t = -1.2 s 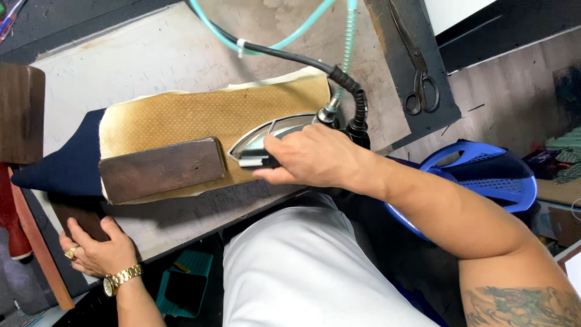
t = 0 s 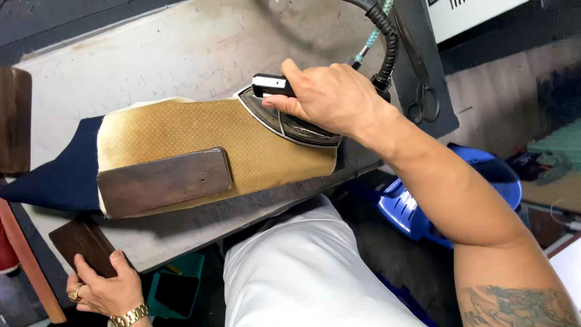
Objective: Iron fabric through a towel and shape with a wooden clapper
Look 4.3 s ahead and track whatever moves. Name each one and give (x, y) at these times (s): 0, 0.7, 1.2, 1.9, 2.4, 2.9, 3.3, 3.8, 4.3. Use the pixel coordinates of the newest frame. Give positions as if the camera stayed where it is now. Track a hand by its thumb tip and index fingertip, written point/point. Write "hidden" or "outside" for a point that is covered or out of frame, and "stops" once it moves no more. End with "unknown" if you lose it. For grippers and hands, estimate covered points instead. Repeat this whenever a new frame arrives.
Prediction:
steam iron with black handle: (304, 114) (295, 133) (335, 109) (415, 92) (391, 73) (378, 84) stops
dark wooden clapper block: (87, 252) (218, 272) (273, 187) (325, 118) (323, 126) (320, 127) stops
dark wooden clapper block: (164, 182) (164, 182) (164, 182) (164, 182) (164, 182) (211, 166) (249, 168) (252, 170) (250, 173)
left hand: (116, 251)/(79, 257) (247, 267)/(215, 281) (297, 192)/(270, 192) (344, 138)/(322, 121) (287, 167)/(282, 136) (234, 188)/(231, 156) (269, 189)/(272, 159) (269, 193)/(269, 162) (266, 191)/(268, 163)
right hand: (266, 104)/(302, 81) (302, 214)/(298, 167) (359, 176)/(346, 133) (400, 86)/(397, 82) (376, 77)/(382, 50) (310, 119)/(316, 102) (299, 118)/(303, 106) (299, 118)/(304, 106) (301, 123)/(302, 110)

